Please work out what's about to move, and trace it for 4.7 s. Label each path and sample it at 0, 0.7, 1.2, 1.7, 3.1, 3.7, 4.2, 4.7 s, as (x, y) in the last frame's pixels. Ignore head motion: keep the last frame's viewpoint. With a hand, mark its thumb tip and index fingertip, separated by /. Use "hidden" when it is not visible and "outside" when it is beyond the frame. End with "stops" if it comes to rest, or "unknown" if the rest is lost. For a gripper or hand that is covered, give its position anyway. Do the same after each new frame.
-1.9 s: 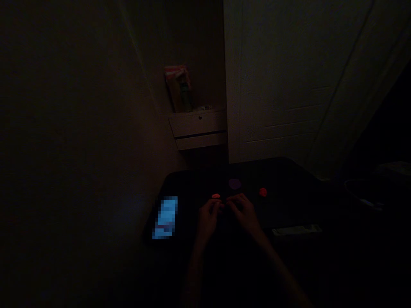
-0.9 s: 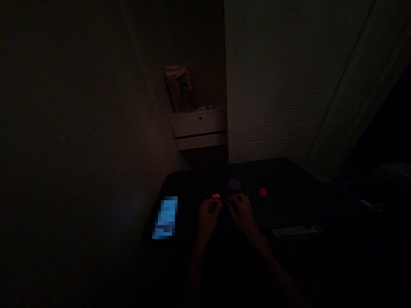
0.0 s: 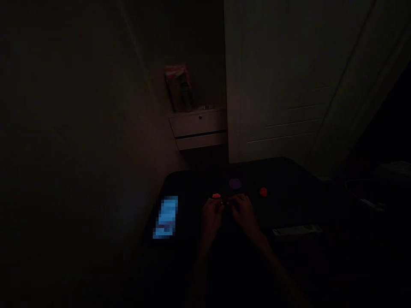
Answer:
right hand: (233, 203)/(226, 202) (224, 205)/(221, 202) (228, 200)/(227, 201) (230, 200)/(227, 199) (229, 200)/(226, 201) (227, 204)/(223, 200) (229, 204)/(223, 202) (233, 204)/(227, 201)

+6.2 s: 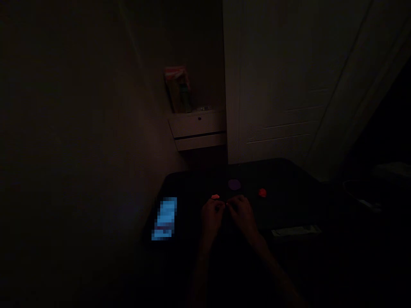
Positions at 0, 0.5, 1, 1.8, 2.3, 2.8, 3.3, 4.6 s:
left hand: (222, 206)/(225, 204) (224, 206)/(225, 206) (219, 202)/(224, 203) (222, 203)/(223, 205) (221, 206)/(224, 202) (222, 207)/(225, 202) (221, 206)/(224, 202) (214, 203)/(216, 197)

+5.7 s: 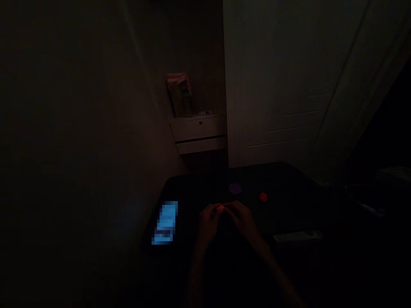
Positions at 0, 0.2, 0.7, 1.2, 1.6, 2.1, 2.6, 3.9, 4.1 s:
right hand: (226, 208)/(221, 207) (226, 208)/(221, 208) (225, 210)/(223, 210) (224, 210)/(219, 208) (224, 210)/(219, 210) (224, 211)/(221, 212) (231, 203)/(230, 204) (228, 205)/(227, 206) (228, 206)/(227, 206)

